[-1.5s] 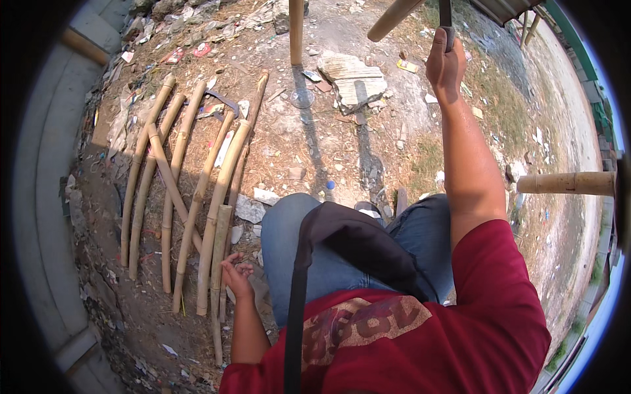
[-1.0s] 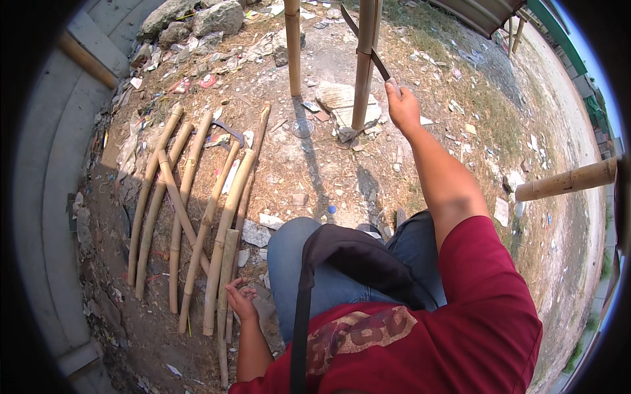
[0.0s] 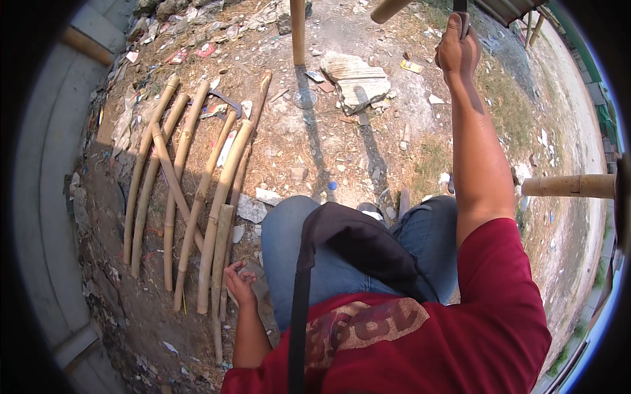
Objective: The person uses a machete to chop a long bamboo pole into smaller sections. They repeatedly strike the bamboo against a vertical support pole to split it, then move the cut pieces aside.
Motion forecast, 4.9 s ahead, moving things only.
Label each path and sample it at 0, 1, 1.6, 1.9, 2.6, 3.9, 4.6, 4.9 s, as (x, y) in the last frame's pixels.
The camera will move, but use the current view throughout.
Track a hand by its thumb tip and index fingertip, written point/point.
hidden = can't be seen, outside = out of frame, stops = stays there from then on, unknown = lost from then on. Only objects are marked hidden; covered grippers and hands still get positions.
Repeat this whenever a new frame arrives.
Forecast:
machete: (460, 9) (426, 33) (421, 71) (458, 120) (355, 122) (391, 51) (391, 56) (388, 58)
cracked bamboo pole: (390, 9) (407, 23) (412, 34) (434, 45) (254, 65) (390, 27) (387, 30) (394, 30)
left hand: (224, 269)/(238, 263) (227, 267)/(240, 264) (212, 229)/(222, 218) outside unknown
right hand: (444, 20)/(444, 36) (408, 55)/(413, 65) (429, 95)/(433, 108) (467, 147)/(471, 151) (379, 138)/(387, 138) (397, 78)/(396, 85) (395, 84)/(391, 93) (374, 94)/(382, 92)

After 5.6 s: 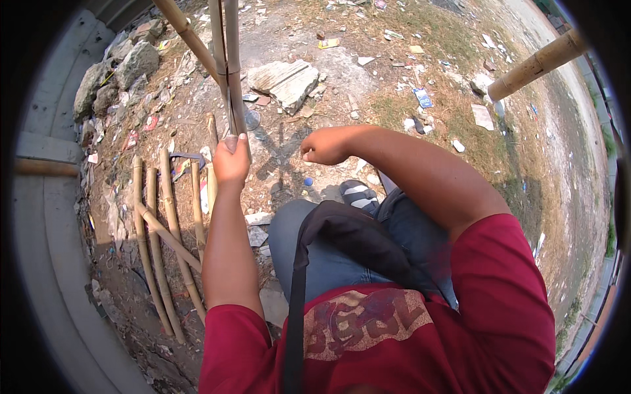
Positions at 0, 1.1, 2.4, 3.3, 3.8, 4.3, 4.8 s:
machete: (230, 108) (180, 178) (201, 389) outside (196, 325) (239, 177) (256, 189)
cracked bamboo pole: (227, 49) (125, 138) (168, 391) outside (163, 336) (203, 141) (211, 154)
thin bamboo stick: (199, 227) (199, 227) (199, 227) (216, 291) (187, 206) (321, 73) (308, 147)
left hand: (246, 136)/(241, 149) (218, 219)/(227, 235) outside outside (233, 353)/(239, 356) (258, 215)/(253, 227) (267, 232)/(263, 241)
right hand: (306, 159)/(305, 154) (246, 205)/(233, 138) (293, 244)/(298, 223) (217, 261)/(215, 258) (327, 205)/(330, 180) (434, 165)/(429, 127) (419, 211)/(408, 171)

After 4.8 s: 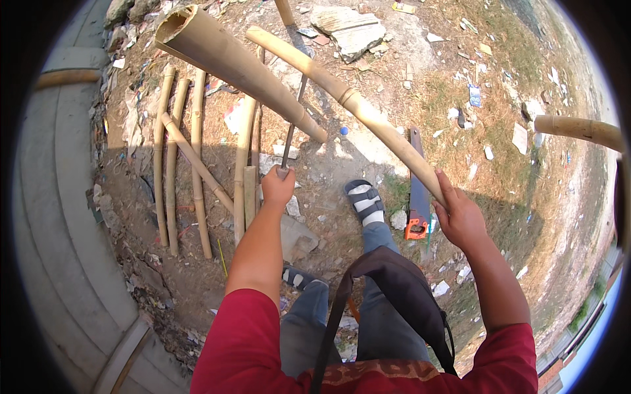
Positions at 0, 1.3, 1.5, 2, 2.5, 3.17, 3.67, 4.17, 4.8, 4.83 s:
machete: (293, 125) (301, 129) (306, 131) (309, 136) (307, 138) (306, 136) (309, 134) (308, 136) (298, 131) (294, 132)
cracked bamboo pole: (256, 81) (284, 70) (290, 69) (310, 74) (310, 72) (307, 74) (322, 72) (325, 74) (287, 79) (278, 81)
thin bamboo stick: (380, 125) (391, 118) (401, 114) (392, 148) (388, 143) (400, 119) (381, 142) (384, 136) (423, 117) (428, 110)
right hand: (440, 203)/(444, 167) (440, 205)/(446, 172) (439, 206)/(446, 175) (433, 215)/(433, 183) (428, 211)/(428, 178) (423, 206)/(432, 175) (414, 211)/(412, 180) (411, 203)/(413, 172) (431, 186)/(442, 155) (436, 186)/(448, 155)

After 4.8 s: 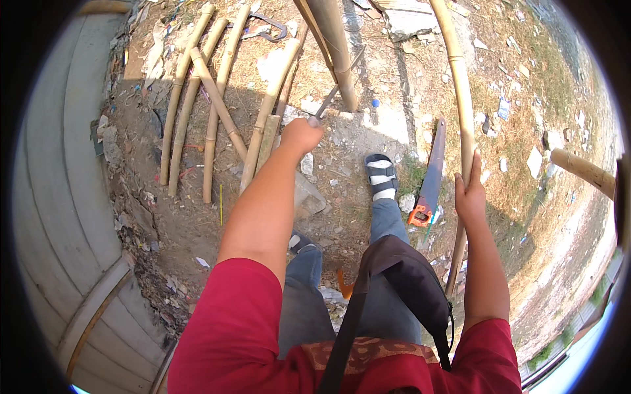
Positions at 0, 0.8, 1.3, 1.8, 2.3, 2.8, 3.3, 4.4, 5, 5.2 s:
machete: (334, 90) (114, 183) (138, 62) outside outside (509, 45) (504, 9) (454, 1) outside (433, 5)
cracked bamboo pole: (332, 37) (71, 177) hidden hidden hidden hidden hidden outside outside outside
thin bamboo stick: (464, 108) (248, 99) (192, 233) stops
left hand: (318, 128)/(308, 133) (133, 216)/(143, 213) (166, 92)/(180, 100) outside (38, 278)/(33, 263) (276, 381)/(304, 371) (240, 345)/(239, 330) (263, 254)/(267, 249) (267, 260)/(268, 253) (267, 257)/(268, 249)
right hand: (459, 177)/(477, 153) (187, 127)/(205, 99) (166, 169)/(182, 122) (190, 46)/(238, 16) (417, 63)/(418, 84) (531, 112)/(513, 120) (512, 44)/(511, 55) (463, 20)/(468, 30) (458, 23)/(464, 33) (442, 26)/(452, 35)

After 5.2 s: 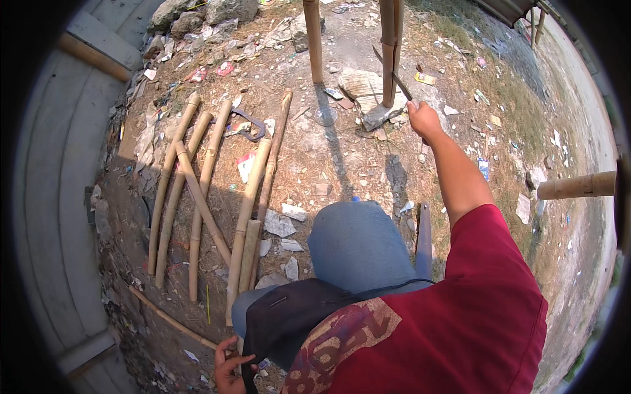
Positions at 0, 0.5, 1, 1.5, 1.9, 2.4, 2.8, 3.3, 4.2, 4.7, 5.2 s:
machete: (398, 82) (418, 58) (421, 50) (396, 106) (417, 101) (420, 194) (428, 251) (467, 314) (520, 339) (539, 312) (556, 292)
cracked bamboo pole: (391, 37) (429, 14) (435, 9) (376, 38) (370, 20) (385, 115) stops
left hand: (251, 367)/(253, 358) (250, 366)/(250, 358) (253, 370)/(256, 365) (262, 372)/(261, 366) (254, 365)/(254, 359) outside outside unknown
right hand: (410, 103)/(420, 109) (421, 87)/(428, 97) (432, 79)/(433, 94) (407, 118)/(415, 131) (428, 117)/(433, 133) (432, 203)/(439, 222) (445, 263)/(449, 280) (487, 335)/(485, 350) (529, 355)/(520, 365) (549, 331)/(540, 339) (563, 312)/(554, 325)

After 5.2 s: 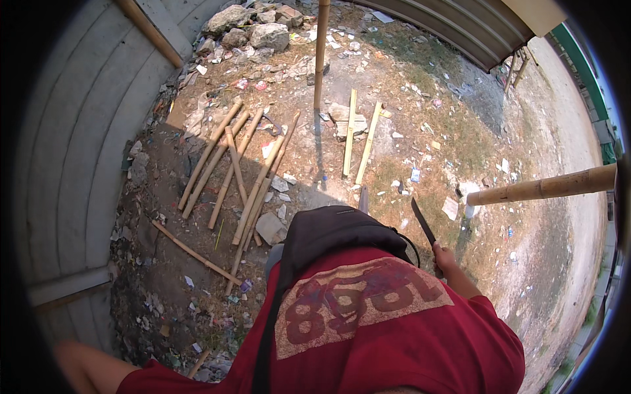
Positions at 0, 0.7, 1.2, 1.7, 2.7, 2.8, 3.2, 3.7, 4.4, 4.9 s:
machete: (427, 230) (417, 222) (412, 219) (381, 229) (349, 239) (350, 241) (354, 215) (346, 140) (314, 130) (312, 132)
thick bamboo pole: (255, 189) (255, 189) (255, 189) (255, 189) (258, 193) (253, 191) (239, 162) (293, 123) (315, 127) (311, 133)
left hand: outside (284, 244)/(281, 224) (168, 362)/(139, 317) (67, 215)/(68, 193) (242, 243)/(231, 238) (237, 239)/(224, 235) (224, 177)/(211, 173) (291, 126)/(280, 115) (314, 132)/(290, 110) (307, 154)/(304, 147)
right hand: (435, 243)/(434, 255) (427, 234)/(428, 246) (423, 230)/(425, 242) (389, 247)/(391, 259) (356, 263)/(361, 268) (358, 265)/(362, 270) (366, 244)/(371, 248) (359, 186)/(359, 186) (327, 164)/(333, 166) (319, 169)/(327, 167)

